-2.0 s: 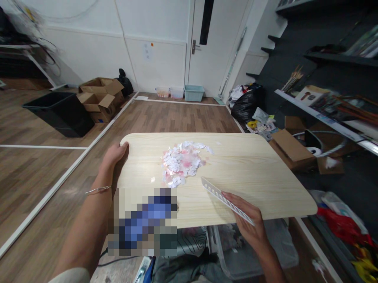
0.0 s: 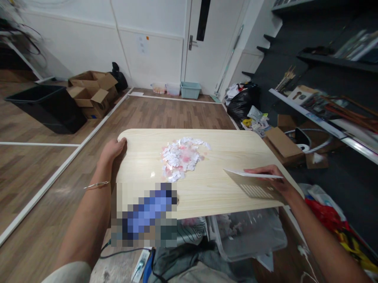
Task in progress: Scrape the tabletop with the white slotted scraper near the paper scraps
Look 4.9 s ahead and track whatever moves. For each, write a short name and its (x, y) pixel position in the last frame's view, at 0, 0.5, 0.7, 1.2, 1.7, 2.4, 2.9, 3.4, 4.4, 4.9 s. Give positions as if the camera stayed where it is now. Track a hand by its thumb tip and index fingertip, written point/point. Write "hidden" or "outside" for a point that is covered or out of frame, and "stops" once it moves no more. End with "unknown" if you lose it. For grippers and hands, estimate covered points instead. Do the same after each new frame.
white slotted scraper: (254, 175) (255, 181) (253, 183) (255, 183) (259, 181) (260, 182) (264, 177) (267, 187) (211, 192) (222, 198)
right hand: (255, 166)/(260, 167) (259, 186)/(260, 184) (259, 187)/(260, 184) (259, 187)/(262, 182) (261, 186)/(267, 180) (260, 186)/(267, 181) (261, 184)/(266, 176) (260, 185)/(261, 182) (216, 197)/(208, 185) (228, 202)/(217, 190)

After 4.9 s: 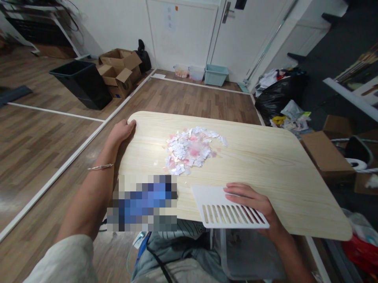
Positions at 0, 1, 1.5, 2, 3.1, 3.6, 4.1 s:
white slotted scraper: (229, 208) (234, 240) (255, 228) (243, 227) hidden (234, 251) (244, 255)
bin with striped green liner: (182, 229) (182, 229) (182, 229) (182, 229) (176, 243) (177, 230) (177, 229)
left hand: (135, 121)/(132, 127) (135, 120)/(133, 126) (124, 112)/(121, 113) (161, 261)/(172, 248) (144, 274)/(154, 273) (143, 258)/(160, 252) (147, 254)/(164, 241)
right hand: (236, 215)/(225, 197) (241, 231)/(227, 221) (267, 229)/(246, 219) (251, 225)/(237, 220) unknown

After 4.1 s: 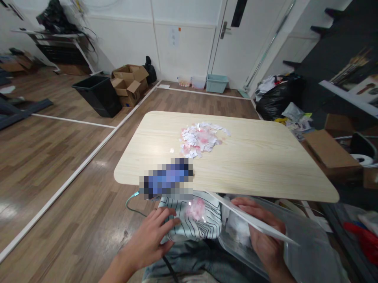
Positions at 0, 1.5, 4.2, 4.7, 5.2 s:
white slotted scraper: (254, 221) hidden (230, 141) (231, 136) (241, 133)
clear plastic bin: (254, 237) (275, 236) (256, 213) stops
left hand: (165, 237)/(179, 225) (237, 266)/(233, 248) (146, 124)/(138, 127) (150, 113)/(142, 122) (148, 115)/(144, 125)

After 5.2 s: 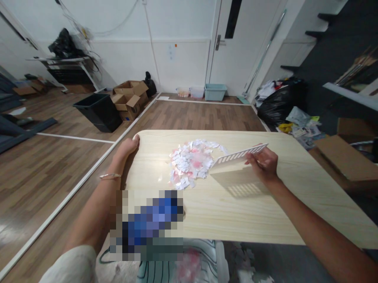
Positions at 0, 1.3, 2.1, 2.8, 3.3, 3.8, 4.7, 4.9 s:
white slotted scraper: (239, 155) (224, 178) (230, 178) (228, 189) (224, 193) (243, 195) (232, 205) (238, 202)
small white paper scrap: hidden (193, 186) (199, 197) (207, 210) (206, 210) (206, 210) (228, 225) (234, 229)
right hand: (242, 154)/(250, 156) (227, 174)/(230, 174) (231, 172)/(234, 174) (232, 182)/(235, 179) (234, 187)/(227, 183) (243, 181)/(244, 185) (240, 193)/(231, 194) (240, 190)/(240, 193)

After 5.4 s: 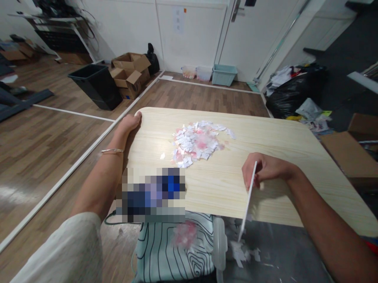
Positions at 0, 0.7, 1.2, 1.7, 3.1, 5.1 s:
white slotted scraper: (249, 199) (233, 171) (226, 172) hidden hidden (232, 182)
right hand: (251, 183)/(249, 187) (244, 166)/(239, 168) (239, 164)/(252, 176) unknown

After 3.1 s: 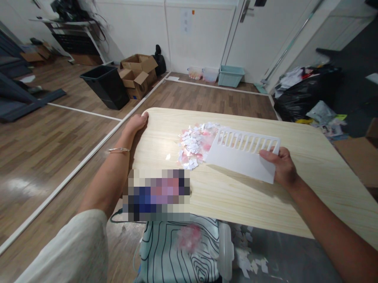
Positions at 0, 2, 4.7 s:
white slotted scraper: hidden (240, 187) (246, 137)

